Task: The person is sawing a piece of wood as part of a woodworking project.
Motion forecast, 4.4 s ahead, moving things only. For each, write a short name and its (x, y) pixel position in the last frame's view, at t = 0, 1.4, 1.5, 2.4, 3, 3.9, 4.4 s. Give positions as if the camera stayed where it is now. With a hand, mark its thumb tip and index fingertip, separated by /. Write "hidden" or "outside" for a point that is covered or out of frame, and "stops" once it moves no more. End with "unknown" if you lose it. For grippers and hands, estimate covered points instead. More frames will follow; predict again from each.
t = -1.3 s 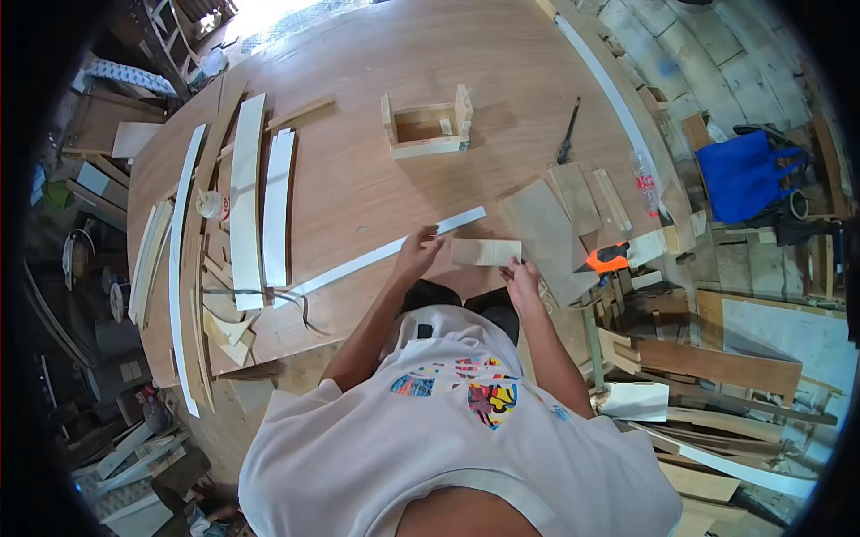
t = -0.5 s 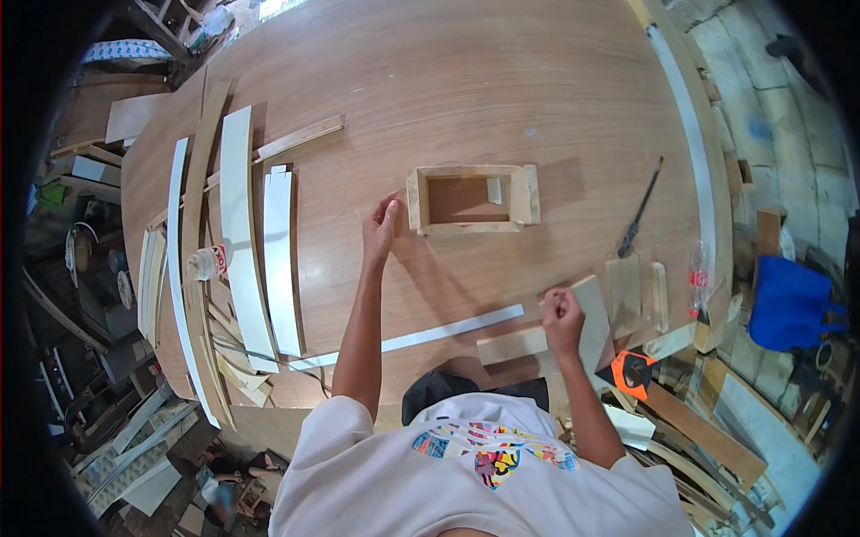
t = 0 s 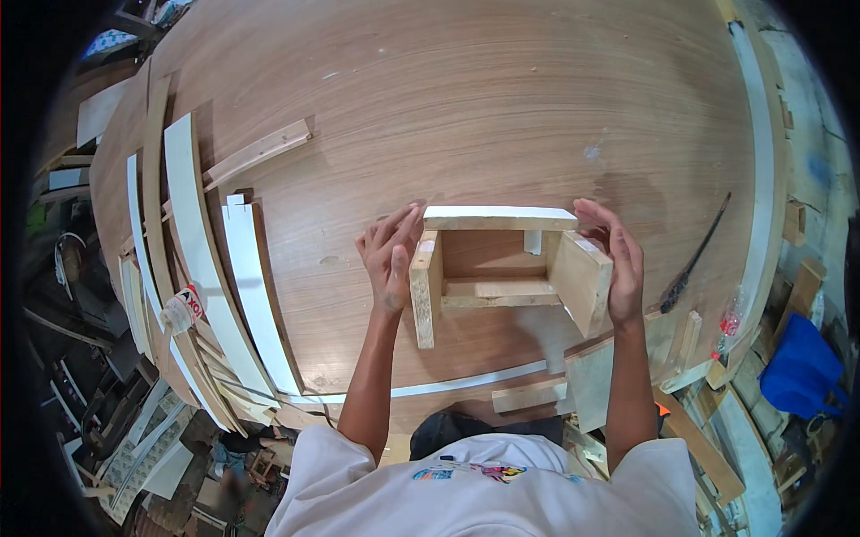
open wooden box frame: (503, 264) (507, 265) (506, 267) (493, 258) stops
left hand: (407, 240)/(415, 208) (416, 304)/(407, 185) (404, 316)/(402, 184) (438, 275)/(410, 236) (432, 272)/(409, 233) (507, 299)/(492, 270) (525, 278)/(515, 255)
right hand: (622, 225)/(585, 205) (561, 285)/(581, 241) (559, 284)/(581, 239) (401, 163)/(439, 178) (398, 165)/(436, 185) (572, 225)/(547, 180) (562, 231)/(540, 181)

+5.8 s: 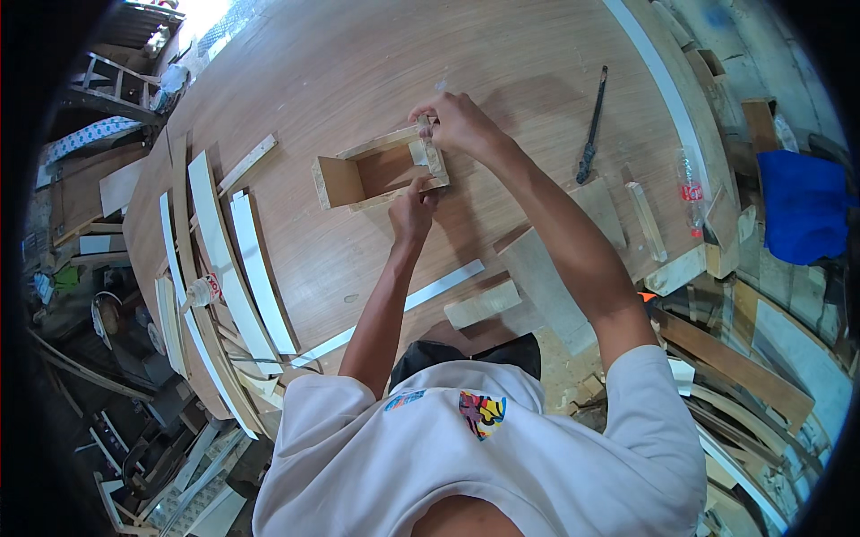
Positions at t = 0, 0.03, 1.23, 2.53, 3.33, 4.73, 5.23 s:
orange-handled hand saw: (648, 297) (648, 297) (648, 297) (648, 297) (648, 297) (573, 372) (569, 376)
wide thin plywood board: (544, 285) (544, 285) (544, 285) (544, 285) (544, 285) (529, 310) (532, 311)
small white laminate scrap: hidden hidden hidden (553, 149) (658, 115) stops
left hand: (434, 192)/(431, 178) (434, 192)/(431, 179) (419, 205)/(414, 181) (425, 202)/(400, 172) (449, 291)/(449, 265) (553, 321)/(573, 306) (549, 322)/(569, 305)
right hand: (421, 133)/(413, 120) (422, 133)/(414, 120) (459, 157)/(454, 151) (571, 170)/(569, 164) (601, 321)/(600, 316) (576, 361)/(565, 373) (570, 364)/(560, 369)

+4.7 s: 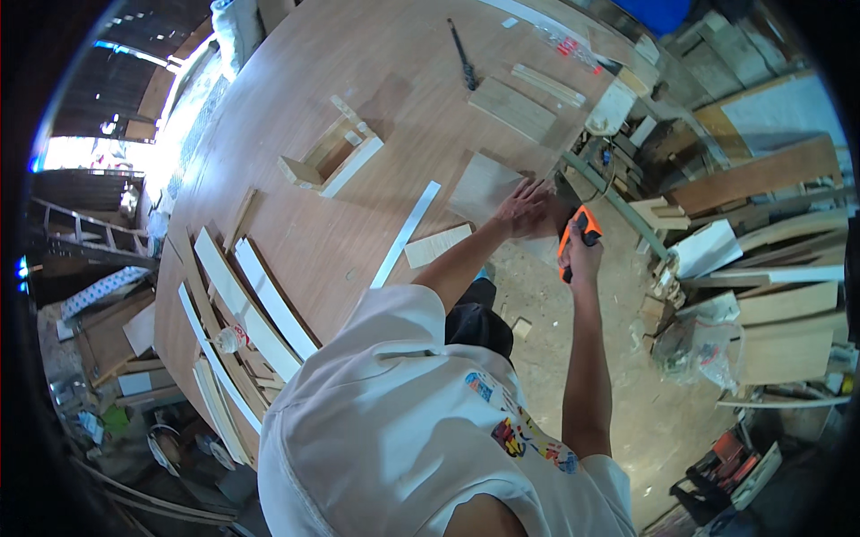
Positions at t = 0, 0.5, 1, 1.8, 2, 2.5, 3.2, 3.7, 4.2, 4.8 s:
orange-handled hand saw: (575, 228) (573, 232) (576, 230) (588, 260) (589, 255) (579, 254) (576, 265) (566, 265) (563, 291) (566, 304)
left hand: (540, 215)/(547, 192) (536, 216)/(541, 190) (535, 215)/(542, 190) (526, 206)/(533, 181) (522, 209)/(531, 182) (526, 215)/(536, 186) (519, 212)/(528, 183) (525, 216)/(534, 186) (521, 210)/(531, 182) (519, 204)/(528, 175)
right hand: (572, 218)/(572, 238) (566, 221)/(563, 235) (573, 226)/(568, 241) (569, 267)/(562, 285) (562, 260)/(555, 275) (551, 274)/(554, 274) (543, 288)/(545, 286) (531, 284)/(534, 287) (524, 315)/(530, 304) (520, 329)/(525, 321)

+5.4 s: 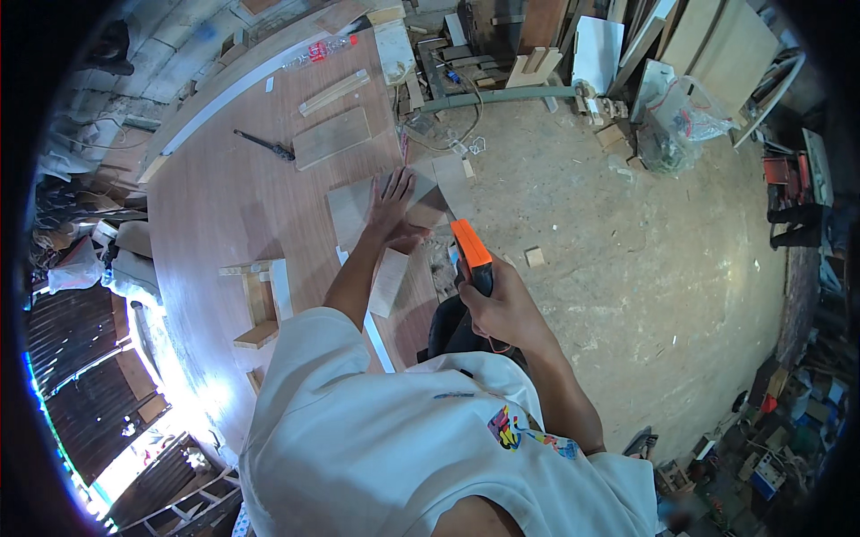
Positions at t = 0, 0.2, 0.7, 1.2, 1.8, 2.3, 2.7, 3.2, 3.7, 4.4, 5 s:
orange-handled hand saw: (466, 239) (468, 242) (467, 264) (453, 242) (465, 263) (458, 262) (461, 255) (455, 263) (462, 273) (452, 227) (448, 253)
left hand: (426, 235)/(411, 175) (429, 234)/(413, 173) (426, 232)/(412, 170) (425, 231)/(416, 171) (422, 225)/(416, 174) (409, 211)/(415, 174) (419, 225)/(420, 175) (414, 225)/(416, 176) (421, 231)/(414, 175) (426, 231)/(423, 173) (419, 233)/(416, 178)
right hand: (463, 289)/(460, 278) (465, 290)/(464, 280) (464, 322)/(466, 312) (453, 293)/(450, 281) (457, 311)/(456, 301) (454, 303)/(454, 296) (455, 302)/(456, 294) (450, 301)/(450, 292) (453, 321)/(456, 311) (449, 277)/(451, 271) (447, 292)/(449, 283)

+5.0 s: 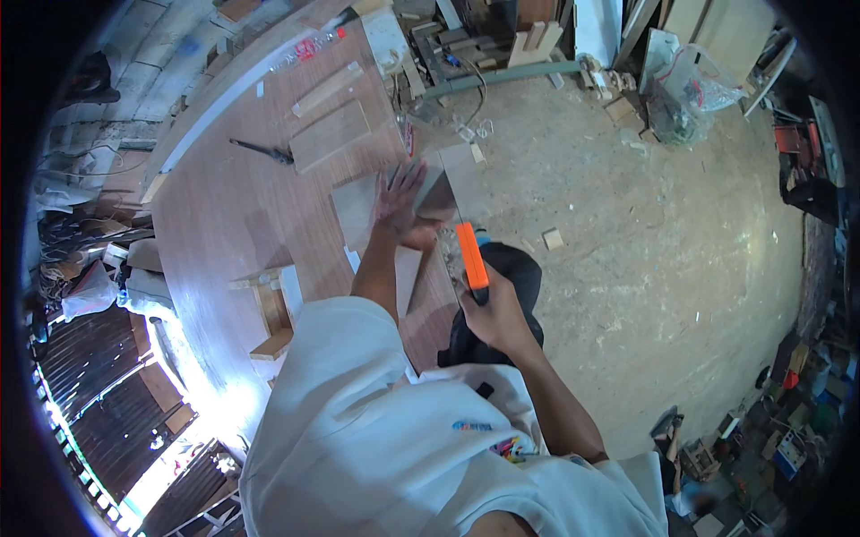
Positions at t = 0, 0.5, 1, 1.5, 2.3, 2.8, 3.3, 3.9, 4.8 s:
orange-handled hand saw: (469, 247) (480, 275) (479, 266) (492, 295) (471, 202) (485, 239) (478, 243) (488, 269) (480, 260)
right hand: (470, 288)/(472, 278) (479, 321)/(479, 316) (474, 305)/(475, 295) (486, 340)/(485, 329) (461, 220)/(467, 214) (482, 284)/(476, 271) (474, 287)/(473, 270) (481, 306)/(479, 292) (477, 305)/(477, 294)

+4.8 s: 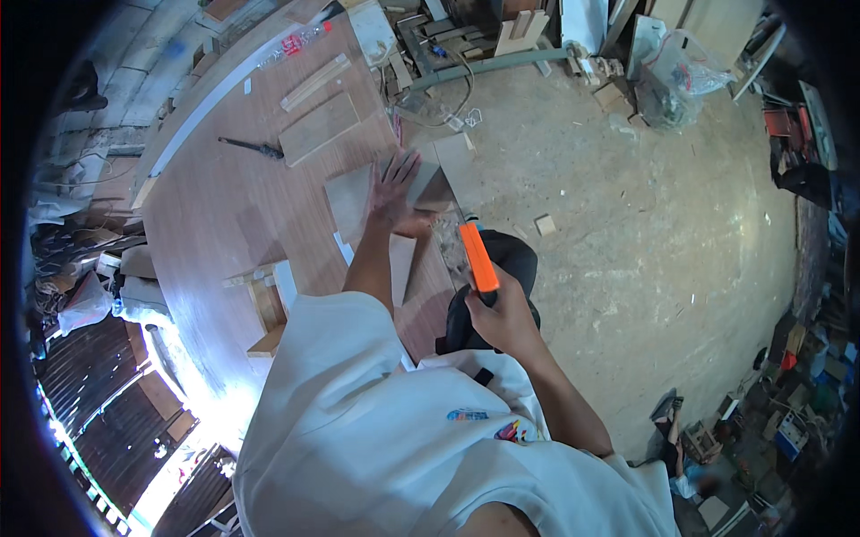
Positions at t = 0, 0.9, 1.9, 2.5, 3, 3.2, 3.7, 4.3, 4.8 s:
orange-handled hand saw: (474, 248) (466, 214) (466, 217) (485, 276) (471, 252) (475, 232) (482, 254) (471, 232) (472, 222)
right hand: (473, 293)/(473, 282) (463, 253)/(461, 245) (460, 256)/(460, 248) (482, 321)/(480, 312) (468, 287)/(469, 275) (466, 272)/(467, 262) (480, 293)/(480, 285) (468, 280)/(470, 272) (472, 267)/(473, 261)

